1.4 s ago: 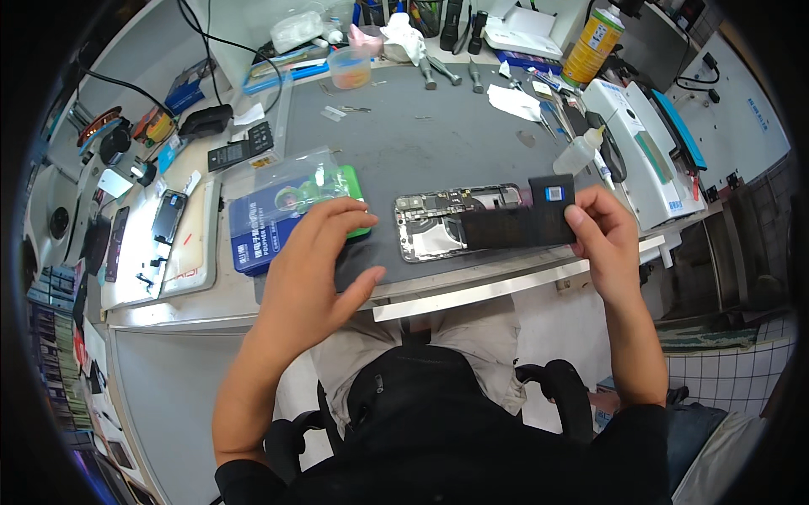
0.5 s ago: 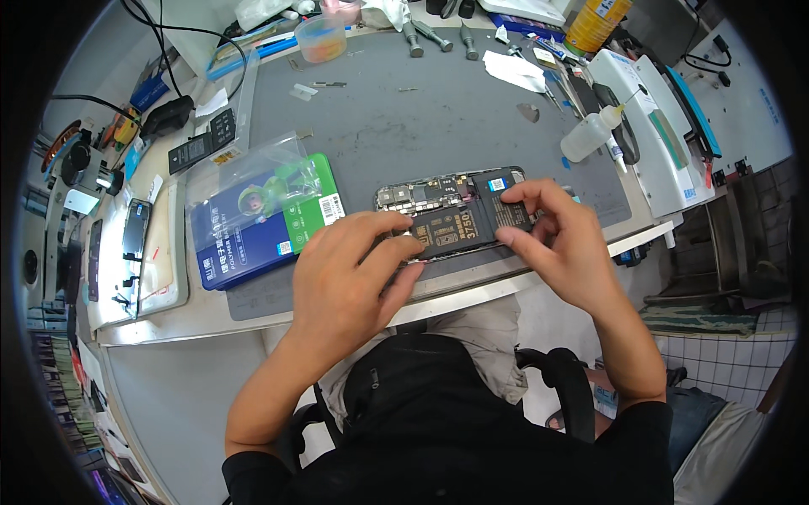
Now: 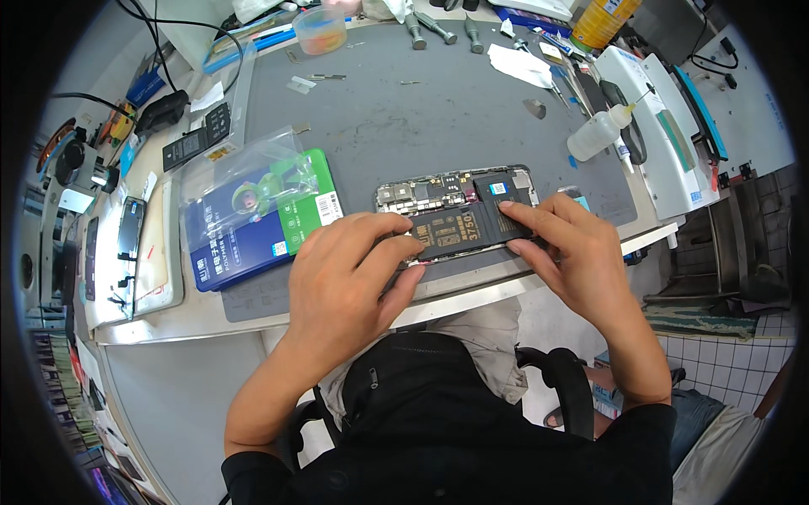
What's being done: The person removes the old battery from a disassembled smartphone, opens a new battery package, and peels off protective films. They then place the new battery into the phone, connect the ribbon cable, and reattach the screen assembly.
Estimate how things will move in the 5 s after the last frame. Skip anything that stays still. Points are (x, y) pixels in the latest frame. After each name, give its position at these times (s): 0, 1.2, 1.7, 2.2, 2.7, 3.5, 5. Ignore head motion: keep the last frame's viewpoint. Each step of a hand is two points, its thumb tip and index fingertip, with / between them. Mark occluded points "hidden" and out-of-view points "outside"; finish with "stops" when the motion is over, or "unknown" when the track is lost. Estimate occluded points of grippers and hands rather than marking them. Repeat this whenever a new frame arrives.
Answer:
black L-shaped phone battery with pink film backing: (465, 222) (461, 224) (458, 224) (460, 227) (455, 237) (446, 236) (446, 236)
left hand: (411, 266)/(411, 247) (405, 266)/(408, 246) (406, 265)/(409, 247) (408, 267)/(409, 244) (444, 260)/(444, 207) (406, 220)/(418, 188) (436, 250)/(428, 191)
right hand: (513, 248)/(509, 208) (508, 245)/(503, 211) (506, 246)/(499, 214) (508, 249)/(502, 218) (510, 228)/(504, 203) (497, 268)/(504, 248) (496, 241)/(503, 237)

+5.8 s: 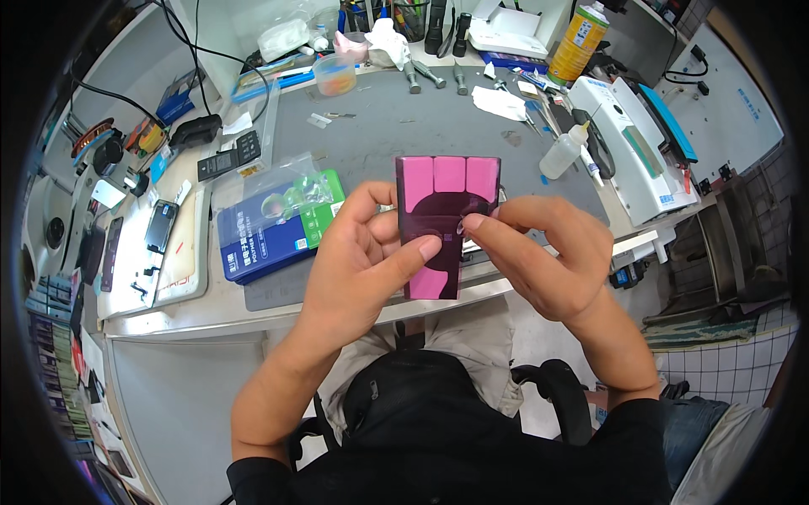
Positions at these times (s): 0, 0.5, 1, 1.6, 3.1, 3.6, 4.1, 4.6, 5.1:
black L-shaped phone battery with pink film backing: (440, 221) (433, 213) (432, 213) (425, 215) (373, 339) (345, 342) (353, 341) (338, 320) (303, 310)
left hand: (429, 241)/(414, 200) (427, 238)/(410, 191) (423, 236)/(408, 190) (421, 228)/(403, 183) (361, 349)/(338, 292) (335, 345)/(311, 296) (343, 348)/(327, 300) (330, 328)/(314, 281) (290, 314)/(271, 280)
right hand: (494, 243)/(475, 216) (493, 242)/(475, 226) (493, 255)/(468, 225) (499, 243)/(488, 232) (376, 160)/(383, 161) (348, 232)/(364, 224) (447, 194)/(451, 192) (346, 107)/(352, 109) (317, 94)/(324, 88)

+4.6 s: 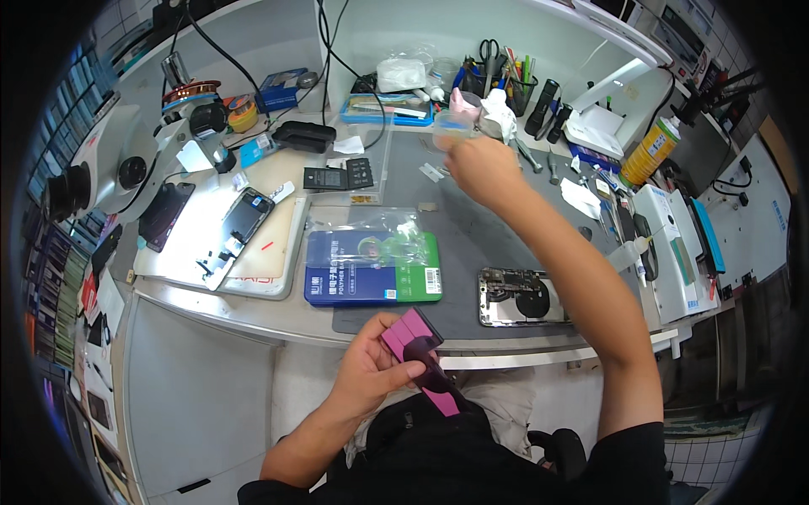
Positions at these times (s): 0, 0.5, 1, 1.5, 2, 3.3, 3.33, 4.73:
black L-shaped phone battery with pink film backing: (425, 360) (396, 344) (410, 330) (458, 328) (477, 340) (492, 354) (492, 354) (498, 361)
thin metal scalpel blade: hidden hidden (436, 134) (539, 260) (498, 316) (502, 338) (502, 338) (506, 345)
left hand: (419, 366)/(407, 320) (385, 345)/(367, 309) (401, 330)/(386, 291) (445, 320)/(443, 289) (456, 329)/(458, 301) (475, 347)/(480, 314) (475, 348)/(480, 314) (493, 357)/(492, 323)
right hand: (455, 166)/(458, 169) (423, 140)/(428, 136) (443, 145)/(449, 138) (544, 277)/(544, 249) (506, 315)/(509, 309) (503, 339)/(506, 332) (503, 339)/(506, 332) (501, 352)/(510, 339)

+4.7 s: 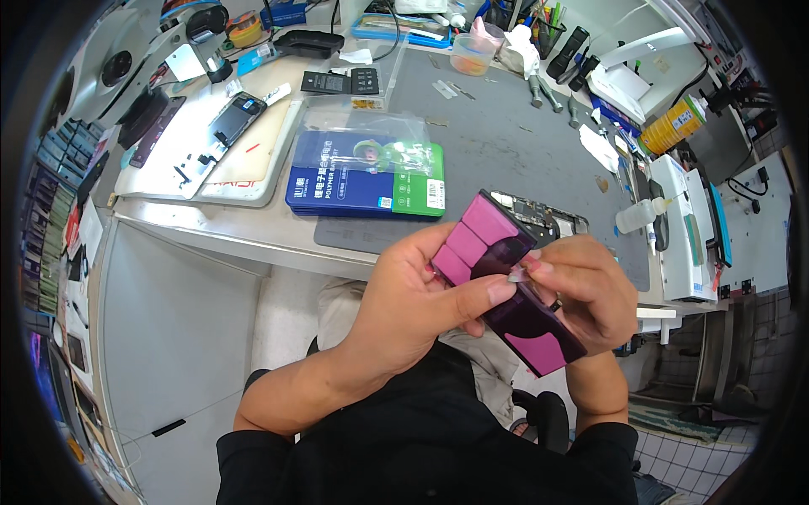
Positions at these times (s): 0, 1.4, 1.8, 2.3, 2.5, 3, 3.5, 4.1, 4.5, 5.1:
black L-shaped phone battery with pink film backing: (508, 290) (503, 297) (498, 302) (498, 306) stops
left hand: (505, 282)/(504, 245) (495, 262)/(510, 256) (498, 266)/(510, 257) (495, 280)/(502, 268) (493, 276)/(501, 264) (492, 280)/(500, 262) (500, 270)/(511, 259) (496, 278)/(504, 267) (495, 276)/(507, 268) (498, 268)/(513, 265)
right hand: (511, 283)/(528, 263) (544, 272)/(551, 254) (541, 274)/(547, 258) (545, 274)/(544, 260) (543, 278)/(542, 266) (543, 280)/(545, 268) (536, 283)/(541, 273) (538, 283)/(541, 271) (535, 284)/(540, 274) (532, 286)/(537, 275)

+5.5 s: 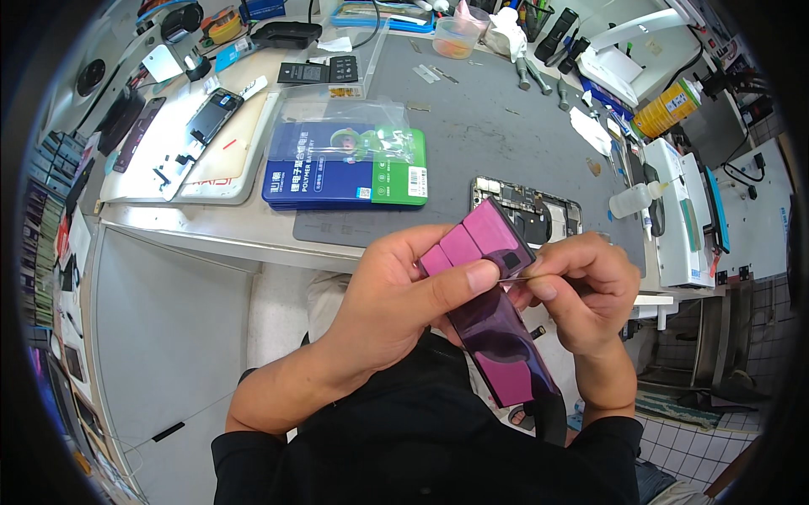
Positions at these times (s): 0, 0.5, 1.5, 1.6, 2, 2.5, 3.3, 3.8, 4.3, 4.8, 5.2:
black L-shaped phone battery with pink film backing: (487, 302) (482, 300) (441, 299) (435, 301) (172, 281) (197, 252) (600, 184) (541, 240) (520, 233) stops
thin metal scalpel blade: (514, 279) (542, 273) hidden hidden hidden hidden hidden hidden hidden hidden hidden
left hand: (480, 269)/(491, 258) (472, 264)/(482, 258) (429, 266)/(441, 250) (426, 269)/(435, 252) (136, 259)/(152, 225) (158, 227)/(171, 198) (552, 180)/(552, 147) (470, 259)/(479, 216) (480, 252)/(486, 231) (474, 253)/(483, 233) (473, 255)/(484, 231)
right hand: (521, 278)/(526, 267) (558, 269)/(559, 260) (470, 293)/(461, 275) (462, 294)/(456, 279) (377, 343)/(387, 331) (562, 116)/(551, 98) (595, 227)/(611, 177) (556, 264)/(559, 240) (533, 259)/(534, 235) stops

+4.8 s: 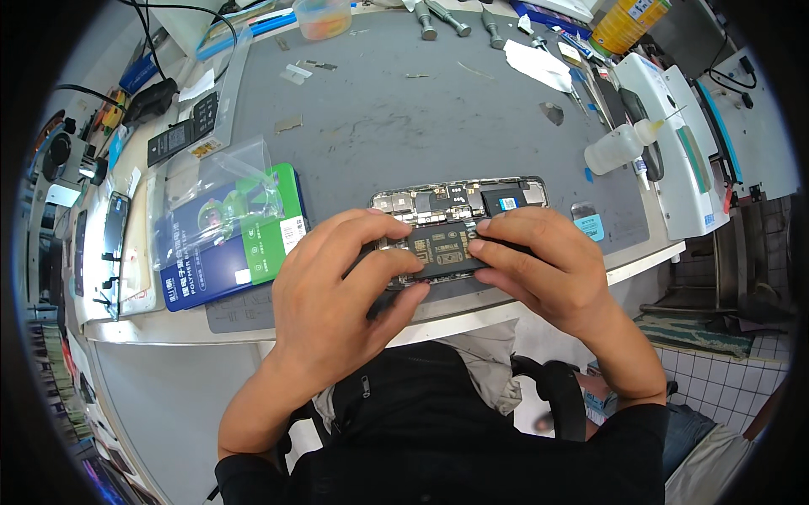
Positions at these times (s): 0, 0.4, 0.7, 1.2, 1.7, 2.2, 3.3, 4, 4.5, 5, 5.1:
black L-shaped phone battery with pink film backing: (455, 246) (454, 247) (456, 247) (460, 247) (495, 217) (402, 219) (410, 269) (405, 287) (383, 305) (370, 323) (370, 326)
left hand: (408, 285)/(404, 266) (407, 288)/(405, 264) (410, 289)/(407, 262) (412, 282)/(428, 250) (449, 295)/(369, 176) (354, 223)/(367, 191) (399, 294)/(362, 258) (405, 321)/(355, 298) (423, 328)/(369, 290) (429, 329)/(369, 297) (430, 330)/(371, 303)
right hand: (485, 277)/(479, 244) (488, 278)/(477, 246) (498, 279)/(482, 252) (506, 276)/(496, 248) (521, 272)/(523, 237) (447, 303)/(448, 300) (458, 267)/(473, 259) (450, 281)/(476, 272) (452, 295)/(467, 286) (455, 310)/(465, 311) (453, 313)/(464, 315)

